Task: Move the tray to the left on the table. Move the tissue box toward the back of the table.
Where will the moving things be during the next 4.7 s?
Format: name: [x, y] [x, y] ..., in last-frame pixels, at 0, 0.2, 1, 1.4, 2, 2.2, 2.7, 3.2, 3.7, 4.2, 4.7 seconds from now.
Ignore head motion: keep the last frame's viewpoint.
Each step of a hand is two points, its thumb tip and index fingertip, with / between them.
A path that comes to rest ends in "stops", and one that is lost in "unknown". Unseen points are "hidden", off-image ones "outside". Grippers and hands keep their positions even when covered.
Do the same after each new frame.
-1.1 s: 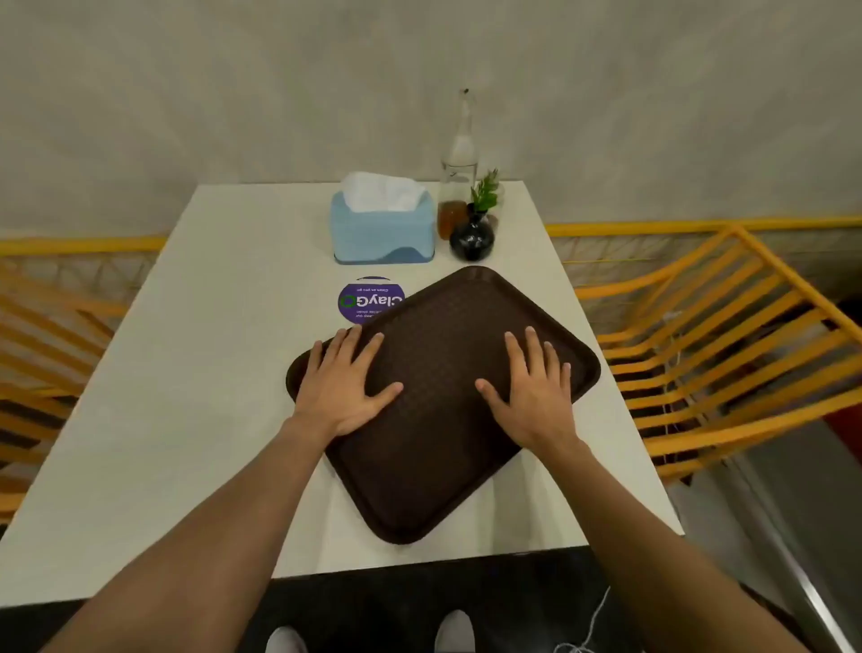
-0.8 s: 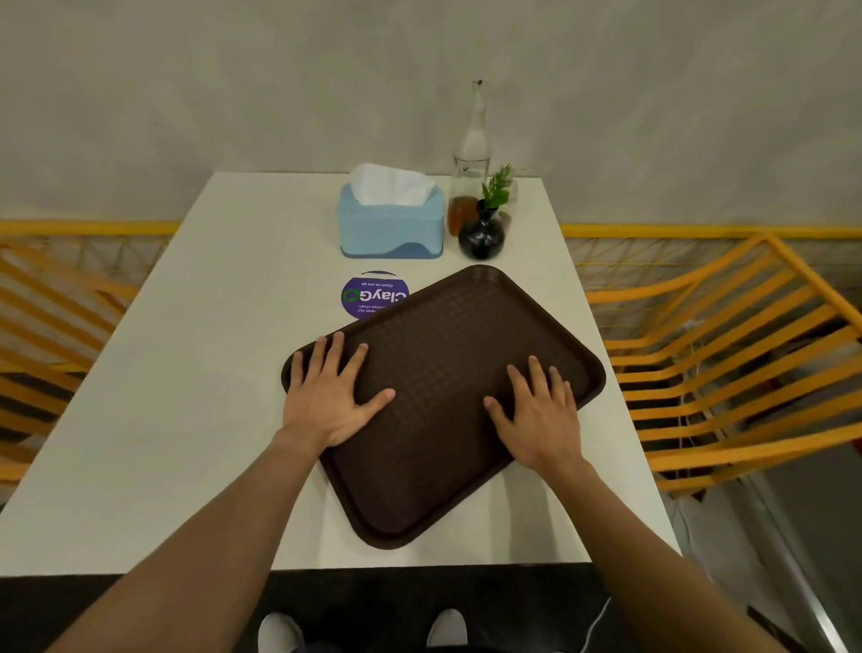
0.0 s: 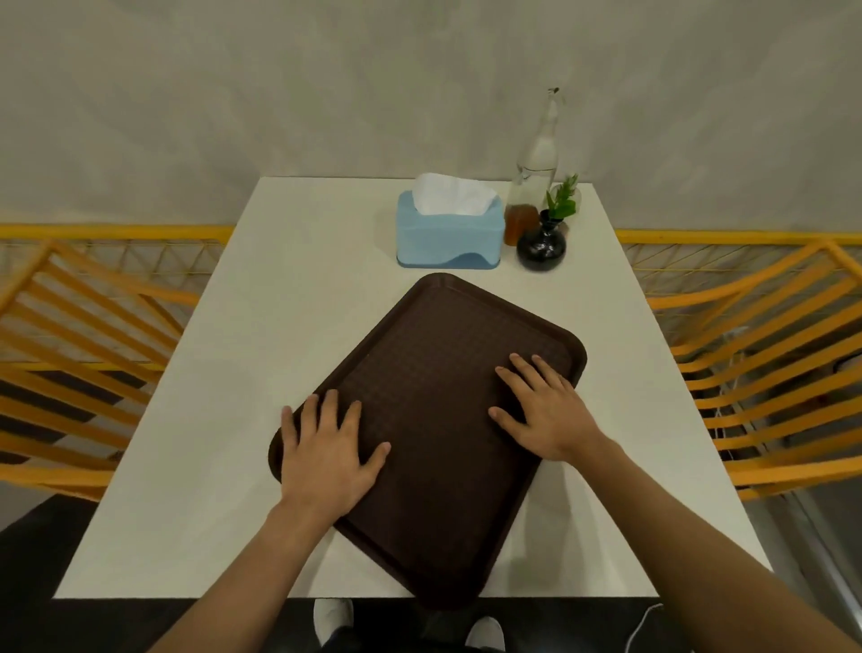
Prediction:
dark brown plastic tray: [434, 417] [406, 415] [382, 402] [335, 384] [296, 375] [302, 377] [304, 377] [304, 380] [294, 386] [291, 372] [291, 372]
left hand: [388, 439]/[357, 398] [359, 405]/[349, 365] [275, 387]/[276, 353] [219, 381]/[212, 358] [181, 378]/[171, 343] [190, 386]/[176, 349] [183, 383]/[176, 349] [181, 388]/[175, 353] [179, 367]/[171, 337] [312, 263]/[301, 237] [429, 248]/[384, 206]
right hand: [492, 405]/[501, 365] [458, 390]/[462, 354] [464, 389]/[480, 360] [410, 353]/[427, 331] [359, 354]/[389, 329] [354, 381]/[386, 348] [354, 383]/[389, 350] [356, 389]/[390, 354] [361, 374]/[407, 344] [433, 298]/[468, 270] [468, 248]/[515, 214]

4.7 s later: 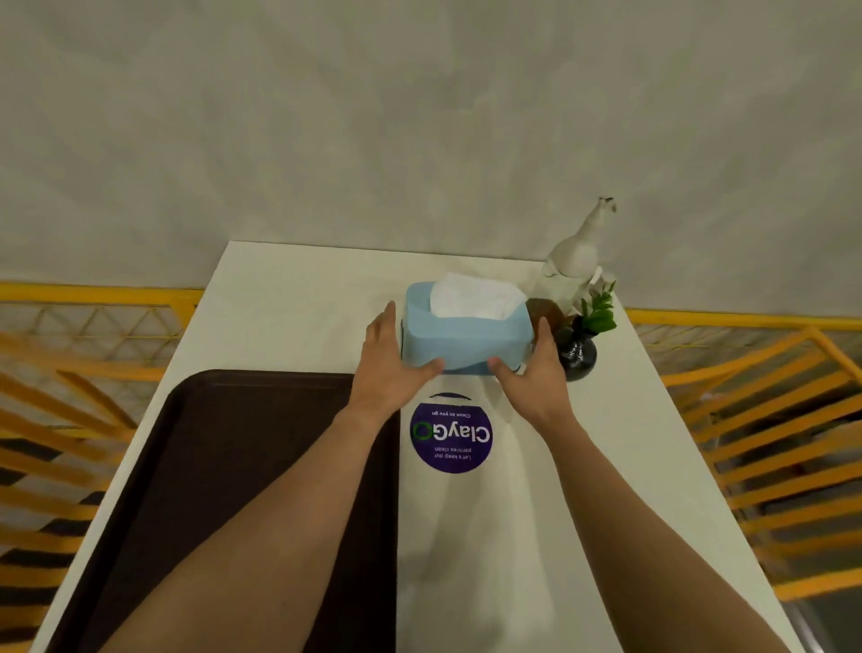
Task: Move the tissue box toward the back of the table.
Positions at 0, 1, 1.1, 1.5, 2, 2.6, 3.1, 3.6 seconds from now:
light blue tissue box: [466, 329] [365, 278] [335, 272] [255, 264] [256, 241] [270, 247] [274, 243] [276, 243]
left hand: [447, 362]/[389, 304] [339, 297]/[307, 241] [306, 292]/[271, 234] [218, 284]/[188, 229] [224, 256]/[199, 213] [243, 262]/[221, 222] [247, 266]/[226, 237] [249, 267]/[230, 239]
right hand: [490, 358]/[542, 319] [390, 307]/[423, 271] [359, 301]/[394, 266] [273, 291]/[317, 256] [271, 261]/[308, 233] [284, 265]/[321, 241] [293, 271]/[327, 245] [295, 270]/[328, 247]

